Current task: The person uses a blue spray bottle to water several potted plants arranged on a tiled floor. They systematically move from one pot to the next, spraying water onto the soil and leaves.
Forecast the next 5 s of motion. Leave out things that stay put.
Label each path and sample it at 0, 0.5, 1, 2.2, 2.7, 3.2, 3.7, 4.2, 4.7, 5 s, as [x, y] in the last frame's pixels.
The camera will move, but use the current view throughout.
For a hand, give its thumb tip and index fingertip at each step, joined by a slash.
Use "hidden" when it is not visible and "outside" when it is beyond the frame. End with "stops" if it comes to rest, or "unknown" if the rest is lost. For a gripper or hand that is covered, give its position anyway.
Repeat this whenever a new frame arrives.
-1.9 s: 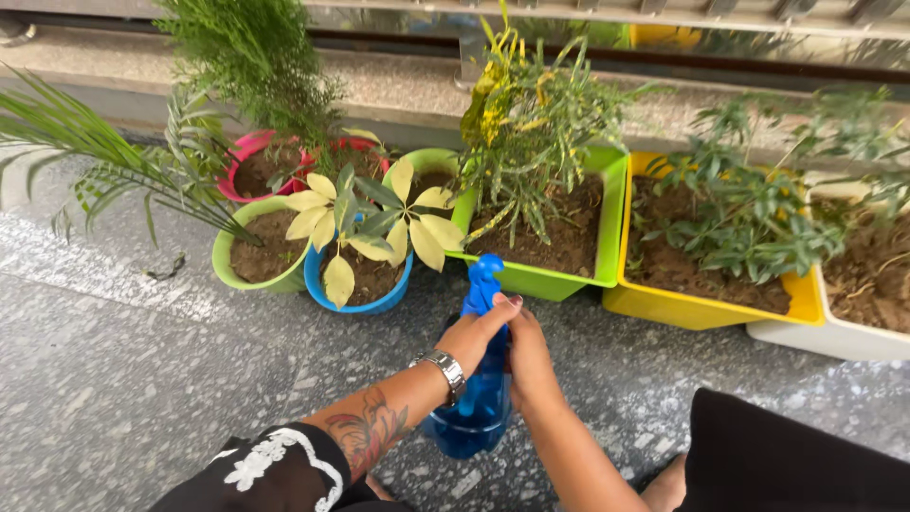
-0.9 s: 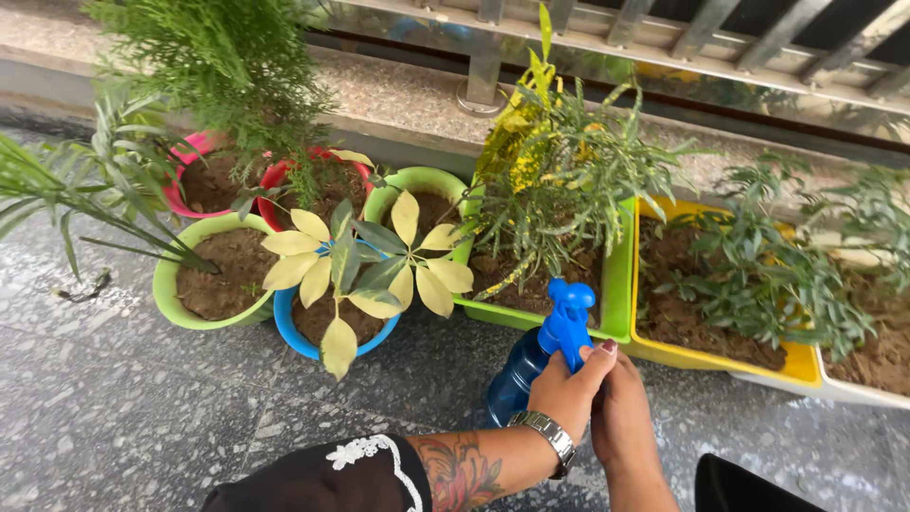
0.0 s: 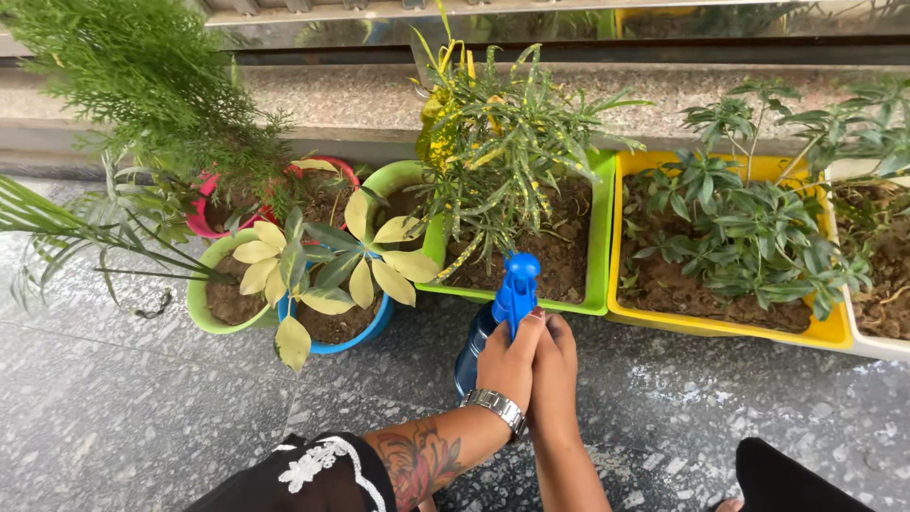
right hand: [535, 317]/[524, 320] [522, 317]/[513, 317] [523, 315]/[517, 311] [526, 310]/[519, 306] [524, 306]/[517, 307] [525, 307]/[518, 308] [527, 305]/[520, 308] [531, 304]/[524, 305] [526, 301]/[520, 312] [520, 305]/[519, 315]

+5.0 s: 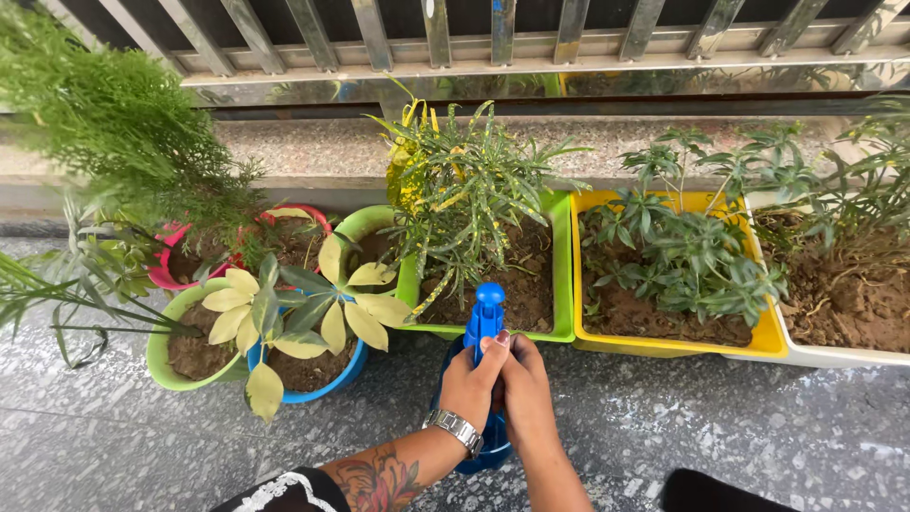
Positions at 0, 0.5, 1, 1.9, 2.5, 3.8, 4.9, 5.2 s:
blue spray bottle: [475, 356] [470, 354] [470, 355] [471, 353] [471, 351] [475, 354] [650, 340] [677, 336]
left hand: [502, 335]/[503, 365] [506, 338]/[508, 361] [507, 339]/[505, 363] [498, 339]/[504, 362] [503, 339]/[505, 360] [503, 339]/[506, 359] [677, 295]/[685, 307] [695, 298]/[702, 340]
right hand: [492, 339]/[493, 348] [502, 339]/[496, 342] [504, 339]/[497, 341] [491, 339]/[492, 350] [497, 337]/[493, 346] [496, 341]/[493, 346] [684, 298]/[666, 313] [704, 300]/[686, 326]

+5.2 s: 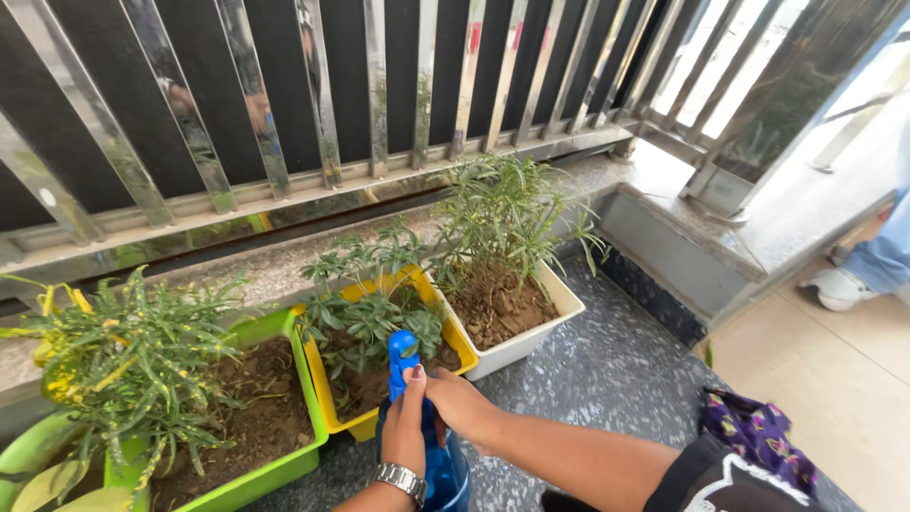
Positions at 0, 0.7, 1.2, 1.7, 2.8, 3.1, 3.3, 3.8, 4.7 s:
blue spray bottle: [417, 410] [430, 432] [422, 433] [430, 428] [426, 437] [428, 434] [427, 437] stops
left hand: [412, 374]/[438, 400] [453, 377]/[457, 395] [440, 390]/[449, 389] [431, 394]/[459, 393] [436, 392]/[464, 408] [435, 394]/[464, 405] [437, 391]/[462, 403] [442, 388]/[467, 409] [434, 398]/[460, 405]
right hand: [416, 373]/[421, 397] [444, 378]/[443, 399] [442, 375]/[440, 398] [458, 387]/[455, 393] [452, 385]/[444, 394] [459, 385]/[460, 391] [452, 381]/[445, 388] stops

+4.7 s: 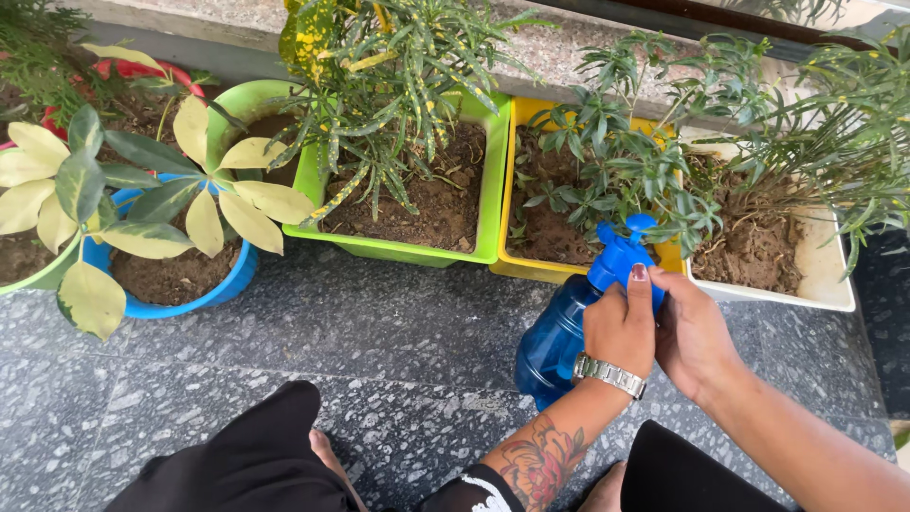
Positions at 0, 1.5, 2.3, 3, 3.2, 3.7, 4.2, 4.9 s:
blue spray bottle: [582, 302] [582, 300] [585, 298] [590, 292] [591, 290] [601, 293] [593, 292] [588, 292]
left hand: [639, 270]/[643, 292] [649, 270]/[643, 293] [656, 270]/[645, 291] [660, 268]/[646, 293] [663, 267]/[647, 286] [666, 267]/[649, 296] [666, 267]/[645, 296] [675, 269]/[646, 290]

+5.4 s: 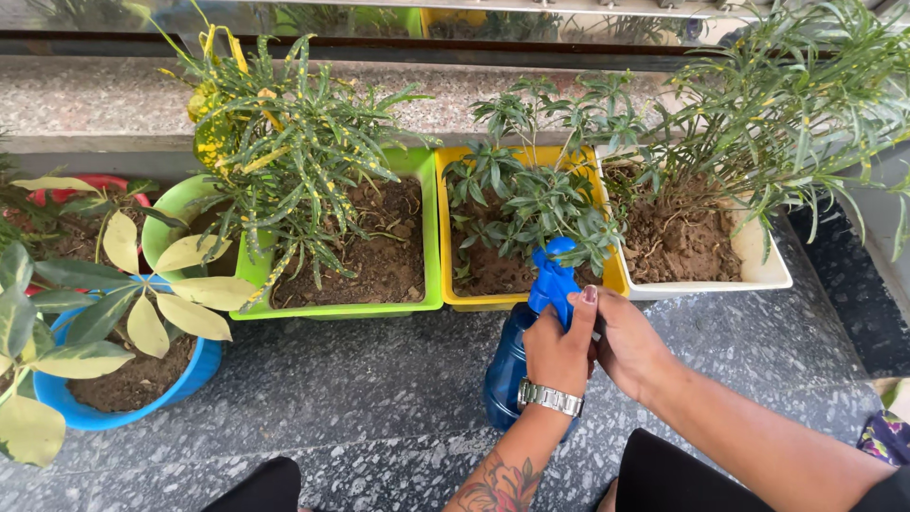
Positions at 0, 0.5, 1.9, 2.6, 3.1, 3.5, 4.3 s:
left hand: [591, 291]/[583, 324] [564, 289]/[581, 331] [572, 293]/[577, 337] [567, 292]/[576, 331] [567, 294]/[574, 332] [566, 295]/[568, 329] [555, 295]/[566, 323]

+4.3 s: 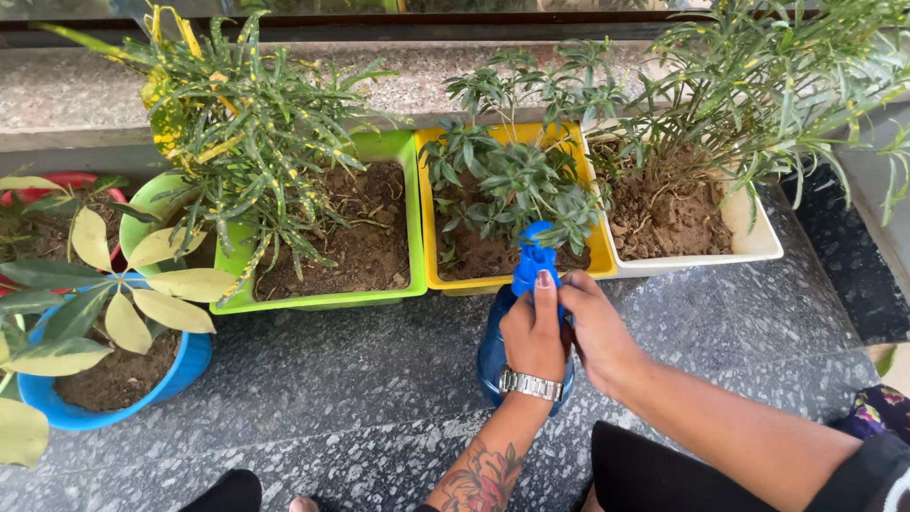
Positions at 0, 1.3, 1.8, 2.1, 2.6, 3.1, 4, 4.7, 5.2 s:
blue spray bottle: [520, 307] [519, 309] [518, 310] [516, 306] [518, 300] [556, 309] [682, 299] [664, 269] [656, 267]
left hand: [541, 276]/[555, 303] [543, 276]/[554, 312] [533, 280]/[550, 301] [533, 275]/[551, 288] [538, 270]/[556, 298] [620, 286]/[610, 294] [672, 322]/[645, 326] [657, 366]/[600, 278] [669, 350]/[612, 263]
right hand: [557, 286]/[550, 290] [551, 286]/[550, 290] [548, 288]/[546, 291] [551, 285]/[548, 289] [556, 281]/[548, 282] [633, 285]/[613, 293] [780, 263]/[727, 277] [726, 244]/[723, 236] [705, 256]/[701, 244]

